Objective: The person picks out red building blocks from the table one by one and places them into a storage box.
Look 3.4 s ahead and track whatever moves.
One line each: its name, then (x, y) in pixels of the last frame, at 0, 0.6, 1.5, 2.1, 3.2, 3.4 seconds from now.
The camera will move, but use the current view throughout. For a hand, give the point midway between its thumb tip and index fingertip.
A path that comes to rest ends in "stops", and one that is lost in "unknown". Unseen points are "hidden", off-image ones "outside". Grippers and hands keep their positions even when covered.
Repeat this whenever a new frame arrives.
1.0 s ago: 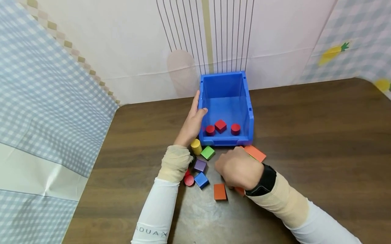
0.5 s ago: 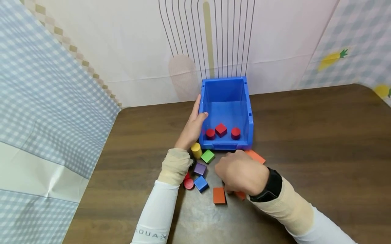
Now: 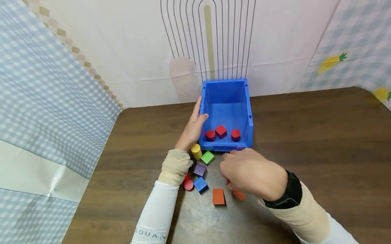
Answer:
red cylinder block: (229, 182) (227, 167) (225, 144) (219, 128) (215, 103) (214, 101)
right hand: (232, 188) (226, 174) (224, 147) (219, 130) (215, 104) (214, 102)

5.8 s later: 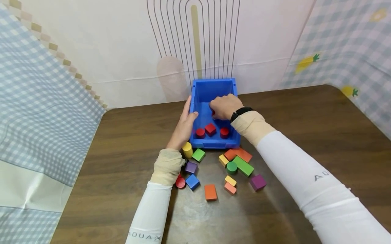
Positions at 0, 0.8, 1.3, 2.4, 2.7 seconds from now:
right hand: (216, 116) (220, 118) (220, 120) (210, 114) (208, 108)

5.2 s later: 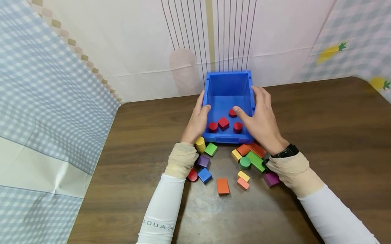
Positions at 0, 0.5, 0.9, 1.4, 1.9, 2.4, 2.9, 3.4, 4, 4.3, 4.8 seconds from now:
left hand: (207, 96) (208, 97) (209, 98) (199, 94) (202, 88) (200, 95) (200, 118) (203, 143) (194, 153) (195, 163) (199, 177)

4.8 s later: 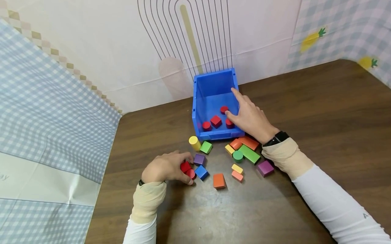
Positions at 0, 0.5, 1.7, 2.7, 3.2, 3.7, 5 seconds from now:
red cube block: (185, 167) (185, 167) (174, 153) (171, 135) (176, 125) (178, 122) hidden
left hand: (194, 173) (189, 175) (181, 158) (174, 135) (181, 124) (182, 119) (191, 104)

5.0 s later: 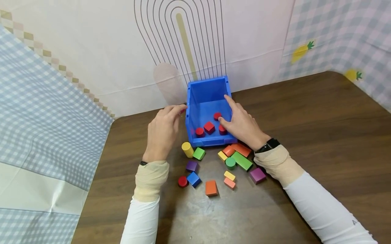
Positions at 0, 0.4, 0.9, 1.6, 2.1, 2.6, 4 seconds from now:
red cube block: hidden hidden (188, 105) (200, 102) (205, 99) (208, 97) (208, 103)
left hand: (185, 109) (186, 110) (193, 110) (203, 108) (209, 109) (213, 108) (215, 113)

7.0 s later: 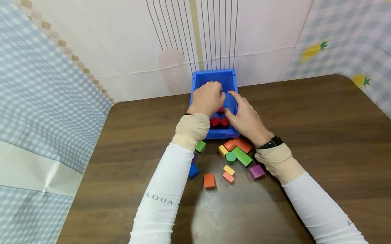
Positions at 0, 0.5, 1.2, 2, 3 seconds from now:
left hand: (222, 97) (221, 90) (215, 103) (206, 115) (183, 115)

